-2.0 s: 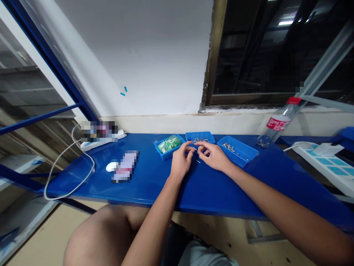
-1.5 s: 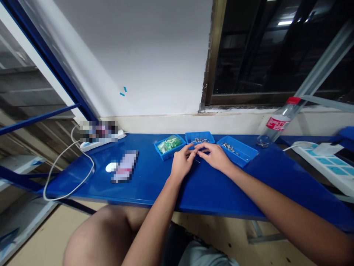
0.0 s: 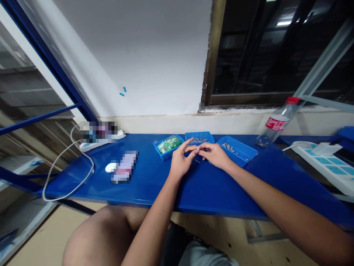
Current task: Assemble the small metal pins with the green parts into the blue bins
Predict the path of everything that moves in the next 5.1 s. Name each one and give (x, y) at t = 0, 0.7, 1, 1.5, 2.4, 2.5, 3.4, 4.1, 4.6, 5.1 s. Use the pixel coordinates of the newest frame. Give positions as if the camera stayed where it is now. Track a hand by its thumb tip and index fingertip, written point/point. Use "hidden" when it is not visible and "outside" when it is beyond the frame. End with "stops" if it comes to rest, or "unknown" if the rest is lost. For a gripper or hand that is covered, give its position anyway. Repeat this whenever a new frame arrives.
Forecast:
left hand: (198, 151)/(194, 139) (195, 151)/(197, 149) (192, 148)/(194, 148) (192, 148)/(194, 148) (193, 151)/(196, 149) (193, 151)/(196, 148) (195, 153)/(191, 141) (194, 148)/(188, 138) (197, 150)/(191, 136) (194, 149)/(187, 136)
right hand: (198, 151)/(196, 151) (202, 142)/(203, 149) (198, 158)/(196, 158) (202, 155)/(196, 156) (197, 153)/(196, 154) (197, 153)/(196, 153) (198, 153)/(194, 152) (196, 152)/(195, 156) (197, 151)/(198, 151) (198, 148)/(198, 149)

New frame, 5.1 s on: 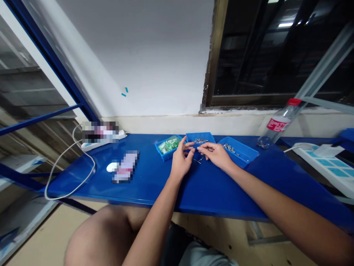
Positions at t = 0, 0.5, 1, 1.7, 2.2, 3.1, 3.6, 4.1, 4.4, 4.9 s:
left hand: (194, 150)/(188, 136) (190, 149)/(185, 139) (190, 149)/(187, 141) (195, 155)/(198, 150) (195, 150)/(193, 145) (195, 153)/(191, 141) (197, 156)/(196, 142) (194, 149)/(189, 139) (198, 151)/(198, 148) (200, 153)/(201, 151)
right hand: (199, 148)/(199, 150) (196, 157)/(195, 156) (199, 161)/(194, 160) (202, 148)/(204, 147) (200, 153)/(197, 147) (198, 153)/(196, 152) (198, 153)/(199, 155) (197, 152)/(195, 155) (197, 152)/(197, 152) (200, 151)/(199, 150)

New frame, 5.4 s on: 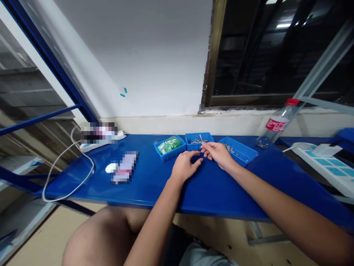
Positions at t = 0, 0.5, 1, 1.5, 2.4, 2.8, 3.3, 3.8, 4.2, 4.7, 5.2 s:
left hand: (201, 160)/(203, 154) (198, 160)/(202, 158) (193, 152)/(195, 145) (196, 153)/(197, 149) (192, 149)/(188, 142) (198, 152)/(197, 150) (200, 153)/(200, 152) (197, 152)/(196, 147) (201, 162)/(203, 161) (196, 158)/(197, 156) (195, 153)/(198, 149)
right hand: (201, 143)/(201, 149) (201, 145)/(201, 150) (199, 153)/(194, 146) (198, 154)/(196, 153) (196, 152)/(195, 156) (197, 152)/(196, 155) (199, 152)/(199, 152) (200, 145)/(199, 149) (204, 141)/(204, 152) (201, 150)/(199, 152) (198, 153)/(197, 154)

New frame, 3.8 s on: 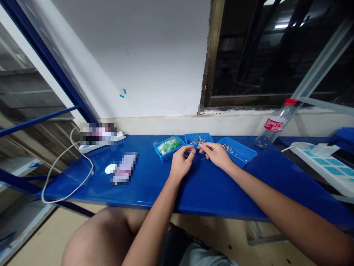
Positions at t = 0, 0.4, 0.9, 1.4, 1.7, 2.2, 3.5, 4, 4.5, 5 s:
blue plastic bin: (237, 151) (237, 151) (237, 151) (237, 151) (237, 151) (237, 151) (237, 151) (237, 151) (241, 155) (205, 153)
batch of small metal pins: (228, 149) (228, 149) (228, 149) (228, 149) (228, 149) (228, 149) (228, 149) (231, 151) (233, 154) (214, 159)
left hand: (196, 152)/(195, 147) (200, 162)/(202, 161) (196, 159)/(197, 156) (194, 153)/(198, 150) (193, 153)/(191, 149) (196, 158)/(192, 155) (199, 153)/(194, 144) (191, 150)/(190, 147) (211, 169)/(202, 150) (212, 177)/(203, 145)
right hand: (200, 146)/(198, 150) (203, 141)/(203, 152) (200, 151)/(198, 152) (197, 154)/(197, 155) (197, 152)/(195, 150) (198, 156)/(197, 156) (198, 152)/(196, 151) (211, 140)/(212, 143) (244, 160)/(245, 136) (203, 160)/(198, 126)

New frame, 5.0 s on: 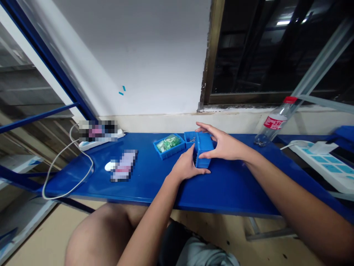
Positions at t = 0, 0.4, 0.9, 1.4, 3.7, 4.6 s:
blue plastic bin: (204, 150) (198, 149) (228, 132) (234, 147) (237, 147) (237, 147)
blue plastic bin: (190, 138) (190, 138) (190, 138) (190, 138) (201, 151) (205, 147)
batch of small metal pins: (213, 157) (196, 162) (196, 162) (196, 162) hidden hidden
left hand: (211, 174)/(202, 142) (211, 172)/(203, 148) (203, 164)/(203, 164) (202, 163)/(202, 161) (211, 178)/(204, 152) (212, 177)/(204, 157)
right hand: (202, 157)/(197, 124) (197, 158)/(184, 125) (229, 132)/(228, 114) (237, 156)/(246, 151) (195, 159)/(193, 119) (199, 157)/(188, 119)

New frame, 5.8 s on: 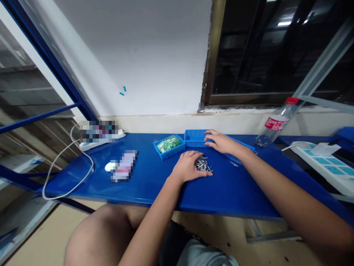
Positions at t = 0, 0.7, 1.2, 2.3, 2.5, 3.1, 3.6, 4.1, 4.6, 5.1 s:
green plastic packet: (169, 144) (169, 144) (169, 144) (169, 145) (166, 147) (170, 144) (175, 146) (175, 144) (175, 141) (195, 130)
left hand: (213, 177)/(206, 155) (213, 177)/(205, 154) (214, 176)/(206, 155) (172, 154)/(161, 137) (170, 157)/(155, 139) (168, 158)/(162, 135) (172, 161)/(175, 139) (175, 160)/(176, 141) (176, 157)/(171, 137) (171, 150)/(153, 134)
right hand: (206, 144)/(204, 143) (216, 148)/(210, 139) (213, 143)/(209, 143) (208, 142)/(203, 134) (193, 146)/(188, 137) (165, 157)/(171, 131) (171, 156)/(173, 127) (174, 148)/(172, 129) (172, 149)/(171, 129) (191, 138)/(191, 120)

